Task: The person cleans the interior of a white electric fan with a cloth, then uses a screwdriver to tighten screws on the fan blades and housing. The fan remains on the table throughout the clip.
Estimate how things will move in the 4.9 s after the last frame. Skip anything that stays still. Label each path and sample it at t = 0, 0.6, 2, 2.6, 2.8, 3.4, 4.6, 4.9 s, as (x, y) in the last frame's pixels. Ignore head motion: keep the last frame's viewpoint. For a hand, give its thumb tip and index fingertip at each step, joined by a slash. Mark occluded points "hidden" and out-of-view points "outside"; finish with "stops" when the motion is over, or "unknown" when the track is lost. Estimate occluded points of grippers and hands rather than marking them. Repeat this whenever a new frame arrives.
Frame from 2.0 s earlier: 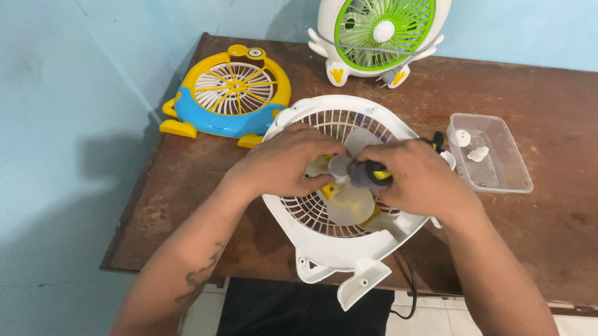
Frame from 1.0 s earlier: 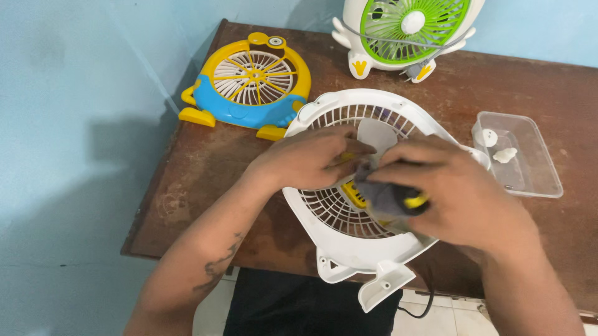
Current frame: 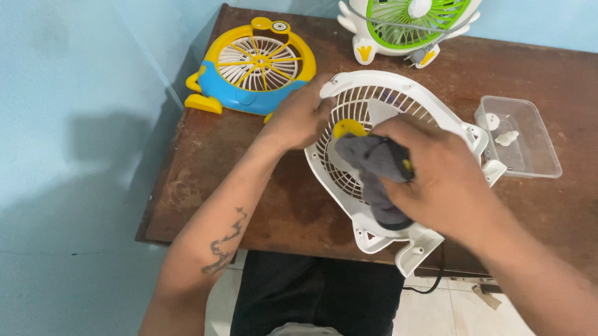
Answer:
white electric fan with clear blades: (388, 154) (390, 153) (375, 136) (375, 136) (375, 136) (375, 142) stops
dark gray and yellow cloth: (381, 173) (355, 212) (415, 154) (416, 153) (415, 154) (439, 94) (403, 129) (403, 119)
left hand: (331, 104)/(334, 84) (311, 109)/(319, 97) (431, 249)/(446, 233) (478, 266)/(483, 244) (466, 241)/(468, 222) (376, 132)/(362, 85) (376, 151)/(371, 115) (374, 149)/(368, 117)
right hand: (386, 177)/(372, 141) (372, 224)/(328, 191) (413, 153)/(398, 126) (407, 156)/(397, 130) (406, 156)/(395, 132) (441, 102)/(434, 63) (401, 148)/(397, 121) (407, 127)/(401, 105)

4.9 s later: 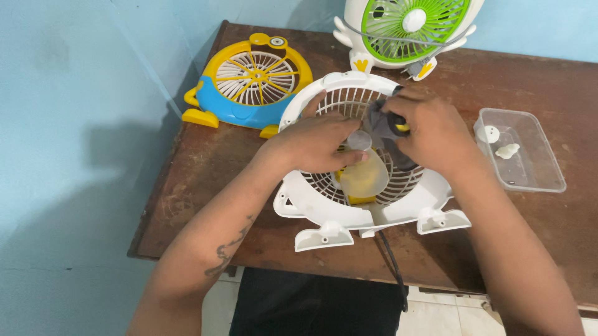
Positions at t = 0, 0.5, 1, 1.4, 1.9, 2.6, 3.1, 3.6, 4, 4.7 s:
dark gray and yellow cloth: (390, 129) (392, 134) (389, 136) (398, 114) (377, 142) (395, 164) (385, 175) (386, 178) (375, 176) (380, 178)
left hand: (362, 159)/(356, 127) (361, 158)/(355, 129) (357, 158)/(356, 127) (355, 165)/(359, 134) (353, 165)/(354, 134) (338, 172)/(344, 131) (329, 180)/(361, 125) (327, 181)/(363, 125) (325, 176)/(364, 124) (329, 180)/(362, 125)
right hand: (394, 137)/(387, 116) (396, 141)/(387, 119) (394, 147)/(384, 123) (396, 126)/(392, 95) (389, 159)/(357, 139) (409, 178)/(387, 158) (395, 197)/(355, 164) (397, 192)/(366, 175) (377, 190)/(358, 174) (390, 197)/(360, 180)

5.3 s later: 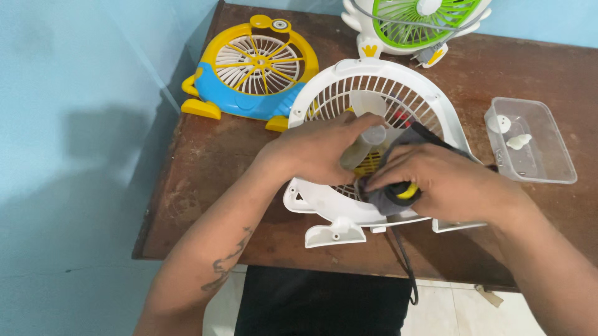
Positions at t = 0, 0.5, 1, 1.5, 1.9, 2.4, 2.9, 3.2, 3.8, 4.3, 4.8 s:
dark gray and yellow cloth: (400, 185) (457, 140) (397, 166) (405, 172) (409, 172) (425, 169) (403, 177) (406, 183) (413, 164) (527, 111) (413, 180)
left hand: (344, 181)/(380, 123) (341, 152)/(390, 123) (360, 178)/(375, 142) (354, 168)/(379, 130) (352, 159)/(380, 131) (371, 191)/(385, 136) (352, 197)/(389, 136) (346, 201)/(390, 138) (344, 183)/(389, 142) (339, 157)/(384, 142) (373, 206)/(384, 128)
right hand: (414, 203)/(369, 187) (450, 142)/(439, 112) (410, 178)/(384, 147) (417, 191)/(388, 165) (420, 195)/(392, 163) (428, 181)/(415, 153) (412, 193)/(391, 161) (424, 201)/(382, 179) (422, 186)/(397, 150) (544, 108)/(570, 101) (430, 202)/(388, 175)

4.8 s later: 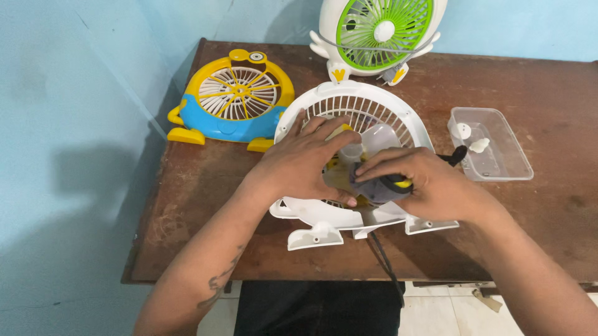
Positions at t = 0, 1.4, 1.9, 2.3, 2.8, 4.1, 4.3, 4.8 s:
white electric fan with clear blades: (352, 158) (355, 158) (355, 161) (356, 162) (355, 159) (344, 158) stops
dark gray and yellow cloth: (384, 183) (377, 186) (366, 196) (364, 197) (364, 199) (490, 179) (487, 187) (487, 187)
left hand: (351, 210)/(355, 138) (333, 198)/(358, 144) (333, 200)/(360, 145) (333, 200)/(361, 146) (331, 200)/(361, 146) (316, 178)/(354, 138) (318, 180)/(351, 137) (319, 172)/(344, 140)
right hand: (402, 201)/(362, 180) (381, 194)/(356, 169) (377, 207)/(353, 187) (374, 201)/(348, 177) (385, 207)/(347, 190) (446, 163)/(483, 123) (407, 169)/(411, 150) (438, 129)/(440, 127)

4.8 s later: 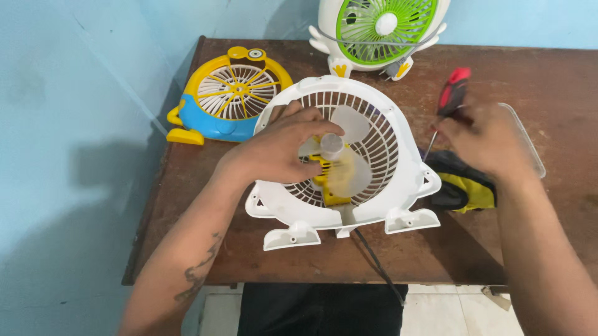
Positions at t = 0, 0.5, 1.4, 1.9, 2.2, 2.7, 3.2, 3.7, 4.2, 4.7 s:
white electric fan with clear blades: (335, 155) (340, 156) (343, 154) stops
red and black screwdriver: (448, 105) (370, 128) (369, 164) (362, 172) (363, 178) (362, 172) (357, 179) (359, 183) (355, 175) (361, 164)
left hand: (313, 170)/(339, 137) (327, 193)/(343, 142) (329, 194)/(354, 163) (329, 189)/(351, 168) (331, 187)/(359, 165) (338, 190)/(357, 166) (335, 192)/(355, 171) (332, 185)/(356, 167) (335, 187)/(358, 166) (342, 197)/(359, 165)
right hand: (441, 124)/(444, 122) (360, 149)/(357, 135) (362, 185)/(357, 172) (364, 190)/(347, 170) (361, 180)/(371, 147) (358, 181)/(370, 156) (357, 181)/(381, 165) (364, 197)/(357, 180) (339, 195)/(342, 170) (332, 185)/(349, 152)

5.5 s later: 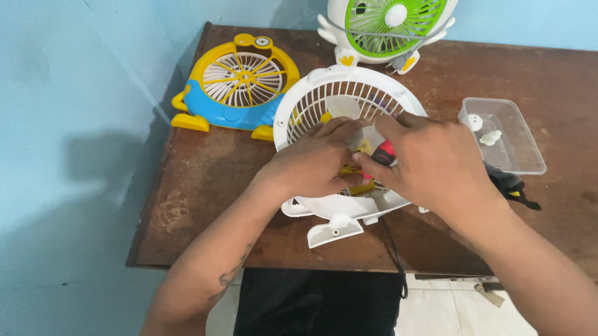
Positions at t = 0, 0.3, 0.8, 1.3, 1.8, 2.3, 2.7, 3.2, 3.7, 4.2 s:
red and black screwdriver: (379, 159) (375, 165) (367, 176) (368, 169) (375, 159) (367, 163) (363, 166) stops
left hand: (359, 183)/(353, 168) (359, 189)/(369, 157) (357, 183)/(362, 160) (360, 182)/(368, 159) (357, 185)/(364, 168) (354, 187)/(364, 164) (355, 187)/(358, 163) (357, 187)/(366, 156) stops
right hand: (365, 162)/(383, 131) (368, 191)/(366, 171) (359, 155)/(375, 148) (357, 158)/(383, 148) (367, 175)/(372, 157) (368, 175)/(364, 155) (373, 175)/(345, 148) (372, 185)/(345, 154) (371, 182)/(348, 149) (360, 182)/(347, 148)

